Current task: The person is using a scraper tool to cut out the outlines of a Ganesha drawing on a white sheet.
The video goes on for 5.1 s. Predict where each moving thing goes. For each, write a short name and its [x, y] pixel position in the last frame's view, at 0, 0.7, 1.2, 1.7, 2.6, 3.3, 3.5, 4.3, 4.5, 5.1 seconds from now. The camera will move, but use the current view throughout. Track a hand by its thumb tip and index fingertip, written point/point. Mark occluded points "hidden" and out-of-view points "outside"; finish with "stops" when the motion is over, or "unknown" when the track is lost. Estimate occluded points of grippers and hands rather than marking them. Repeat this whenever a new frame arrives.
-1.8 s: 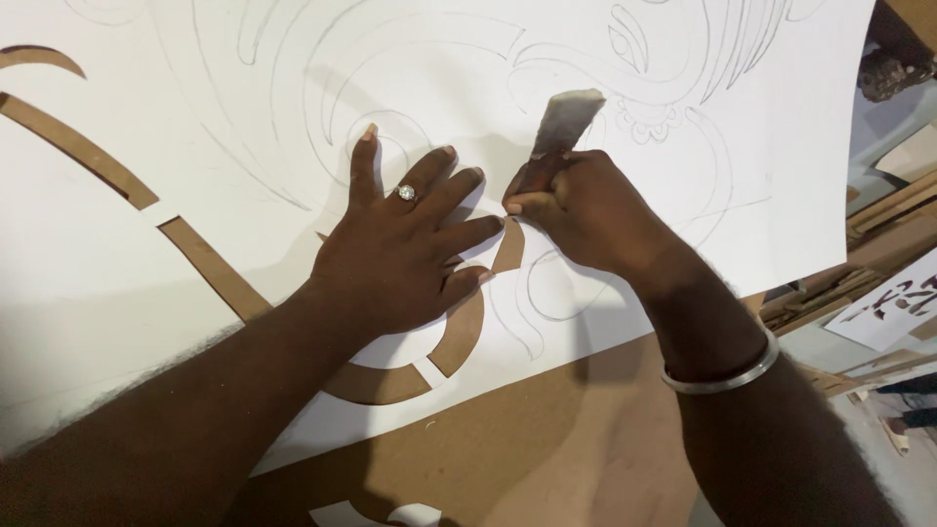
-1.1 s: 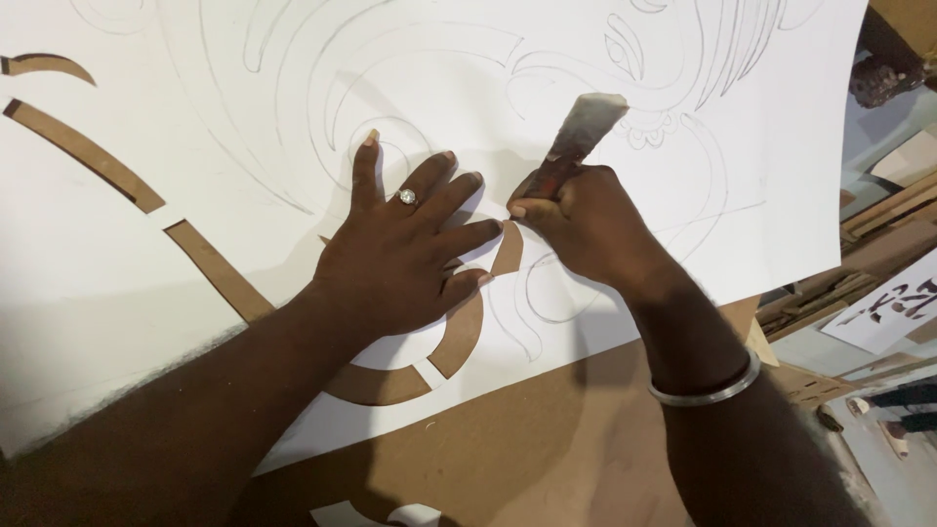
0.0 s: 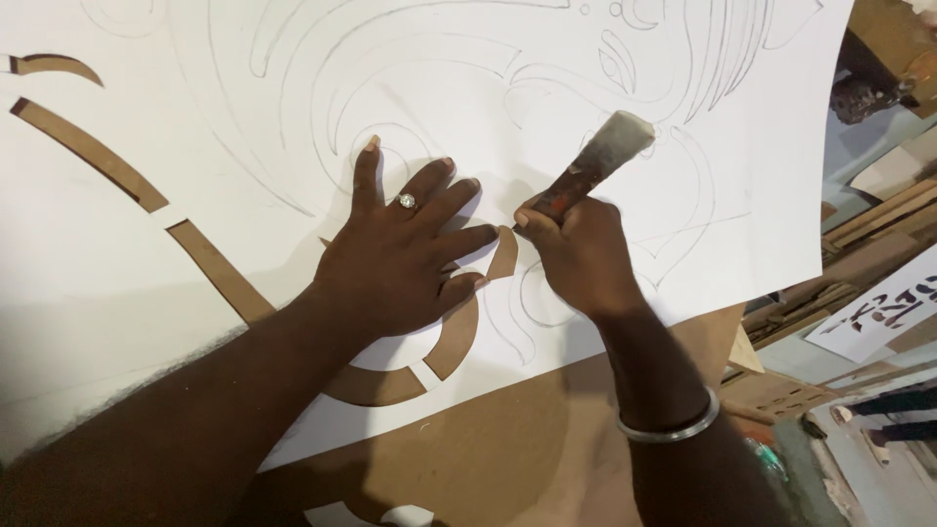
metal scraper blade: [586, 170] [593, 184] [599, 197] [604, 210] [608, 224] [627, 250] [620, 238] [606, 219] [608, 219] [608, 228]
right hand: [517, 216]/[527, 227] [523, 221]/[525, 235] [526, 226]/[525, 239] [530, 233]/[528, 247] [534, 241]/[528, 253] [544, 246]/[535, 260] [548, 240]/[538, 255] [535, 233]/[531, 247] stops

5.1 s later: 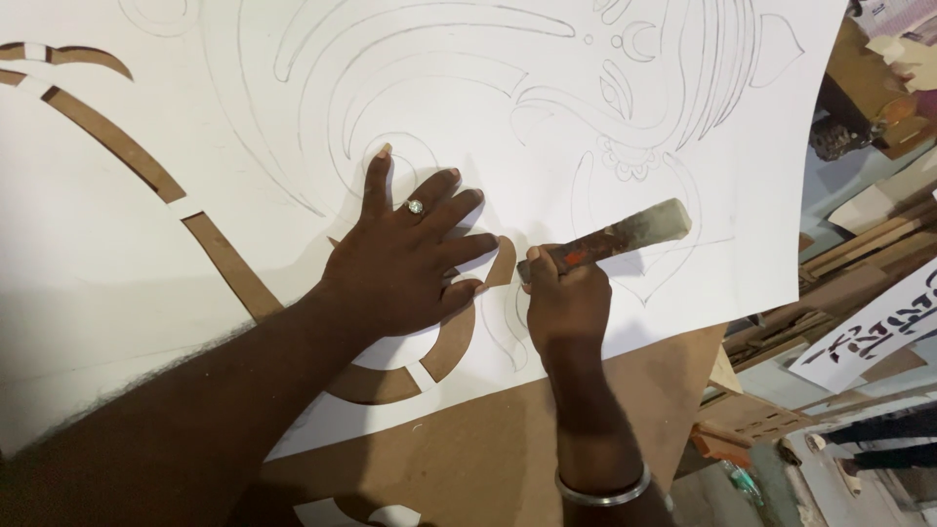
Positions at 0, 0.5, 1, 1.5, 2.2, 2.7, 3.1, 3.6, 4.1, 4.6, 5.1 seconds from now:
metal scraper blade: [606, 243] [601, 254] [602, 263] [618, 352] [601, 296] [601, 295] [599, 280] [592, 282] [588, 283] [582, 284] [578, 285]
right hand: [534, 251]/[530, 261] [532, 261]/[526, 271] [532, 269]/[525, 277] [554, 327]/[549, 320] [535, 289]/[525, 291] [535, 288]/[523, 293] [532, 282]/[523, 292] [525, 289]/[516, 299] [522, 298]/[518, 308] [521, 307]/[519, 315] [525, 316]/[523, 316]

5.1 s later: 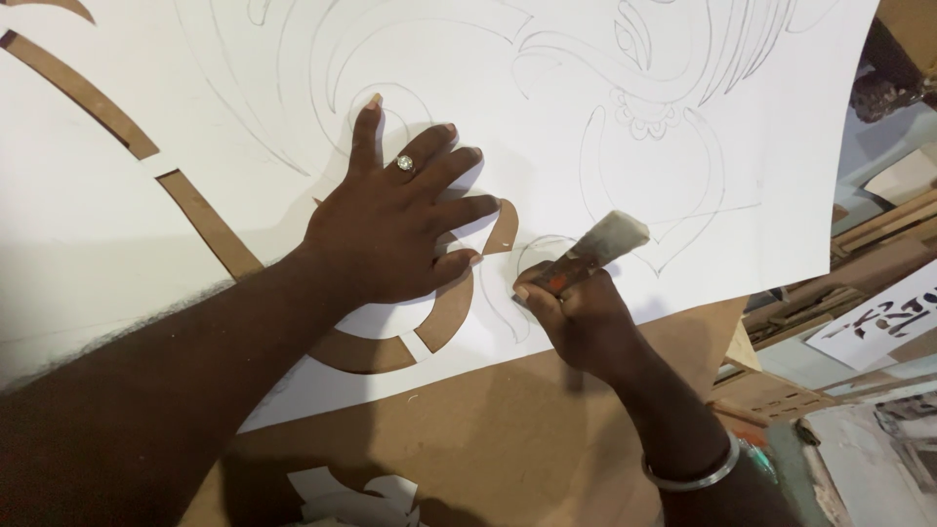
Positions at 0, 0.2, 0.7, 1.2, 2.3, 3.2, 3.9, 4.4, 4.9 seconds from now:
metal scraper blade: [584, 258] [579, 261] [587, 270] [585, 264] [569, 255] [555, 267] [601, 281] [610, 301] [632, 317]
left hand: [466, 263]/[487, 203] [465, 262]/[487, 203] [468, 253]/[485, 210] [473, 253]/[487, 210] [472, 255]/[489, 212] [475, 254]/[493, 209] [474, 274]/[494, 215] [476, 319]/[505, 268] [486, 288]/[502, 284]
right hand: [526, 288]/[525, 289] [523, 293]/[527, 298] [508, 274]/[499, 277] [506, 264]/[500, 266] [505, 285]/[506, 292] [508, 309]/[521, 314] [534, 292]/[531, 293] [534, 310]/[528, 302] [555, 311]/[544, 302]

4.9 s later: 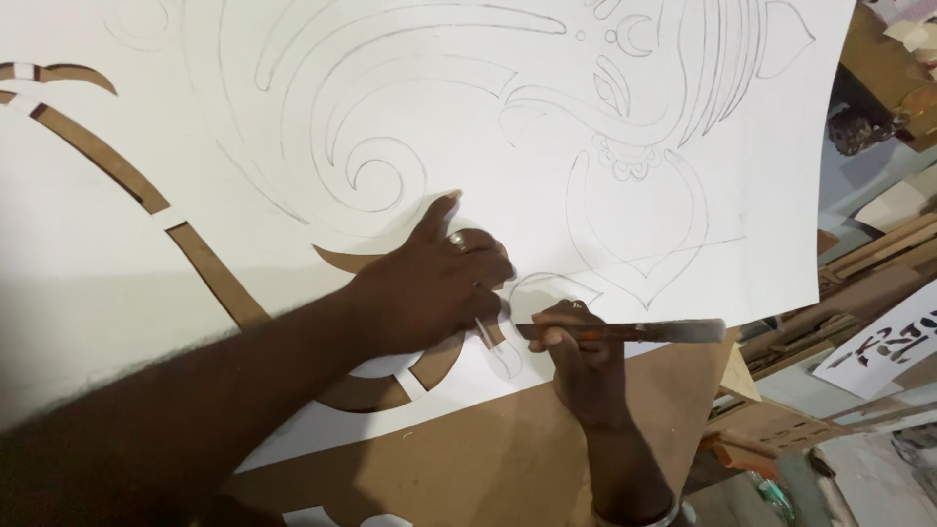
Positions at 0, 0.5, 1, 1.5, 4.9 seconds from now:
metal scraper blade: [621, 332] [637, 334] [636, 335] [642, 336] hidden
small white paper cutout: [483, 331] [501, 319] hidden hidden hidden
left hand: [474, 316]/[489, 311] [468, 330]/[474, 322] [436, 384]/[456, 333] [424, 383]/[427, 309] [421, 260]/[393, 170]
right hand: [545, 332]/[535, 324] [578, 336]/[560, 317] [572, 332]/[554, 315] [584, 327]/[567, 309] [759, 61]/[745, 62]

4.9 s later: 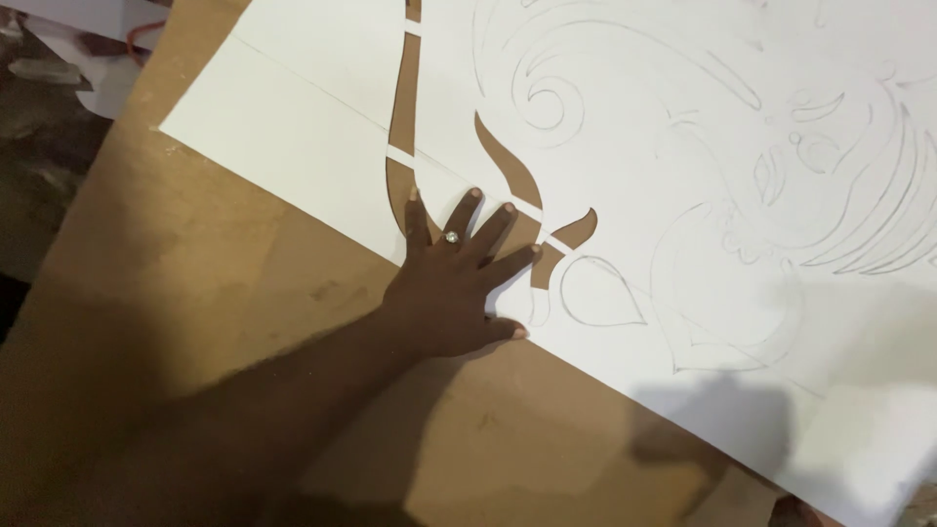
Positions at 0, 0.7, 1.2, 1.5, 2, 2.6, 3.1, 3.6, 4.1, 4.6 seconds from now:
metal scraper blade: hidden [620, 275] [617, 273] [608, 270] [604, 258] [615, 263] [615, 276] [615, 292] [632, 297] [637, 272]
left hand: [518, 340]/[533, 249] [514, 314]/[532, 248] [514, 312]/[529, 249] [512, 312]/[530, 248] [520, 308]/[531, 247] [522, 304]/[528, 245] [520, 301]/[526, 245] [518, 300]/[523, 244] [518, 303]/[526, 248] [525, 304]/[530, 247]
right hand: [897, 310]/[882, 304] [557, 285]/[553, 289] [551, 281]/[549, 286] [547, 280]/[545, 287] [547, 284]/[544, 291] [553, 282]/[550, 294] [552, 290]/[550, 298] [548, 296]/[540, 308] [570, 301]/[563, 310] [578, 279]/[573, 287]

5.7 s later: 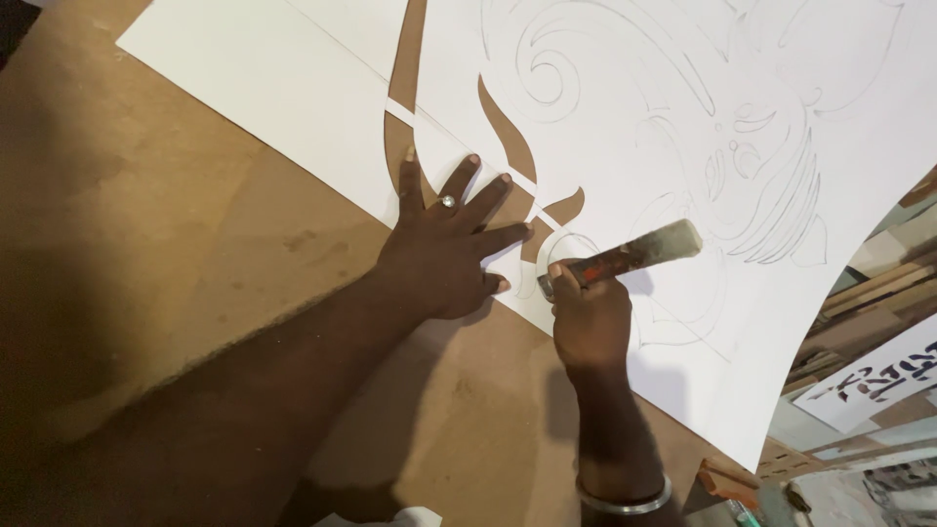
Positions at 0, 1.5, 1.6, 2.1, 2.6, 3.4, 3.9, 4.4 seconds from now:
metal scraper blade: [621, 259] [751, 472] [755, 466] [752, 495] outside [615, 404] [609, 392] [613, 380]
white sheet with Ganesha drawing: [608, 102] [640, 119] [635, 122] [619, 153] [589, 164] [586, 157] stops
left hand: [509, 286]/[526, 225] [513, 297]/[544, 239] [512, 301]/[545, 244] [516, 331]/[546, 272] [478, 365]/[527, 303] [482, 362]/[529, 317] stops
right hand: [557, 269]/[550, 281] [704, 510]/[728, 496] [711, 471]/[739, 461] [739, 492]/[740, 478] outside [564, 364]/[559, 359] [557, 356]/[553, 354] [557, 349]/[555, 351]

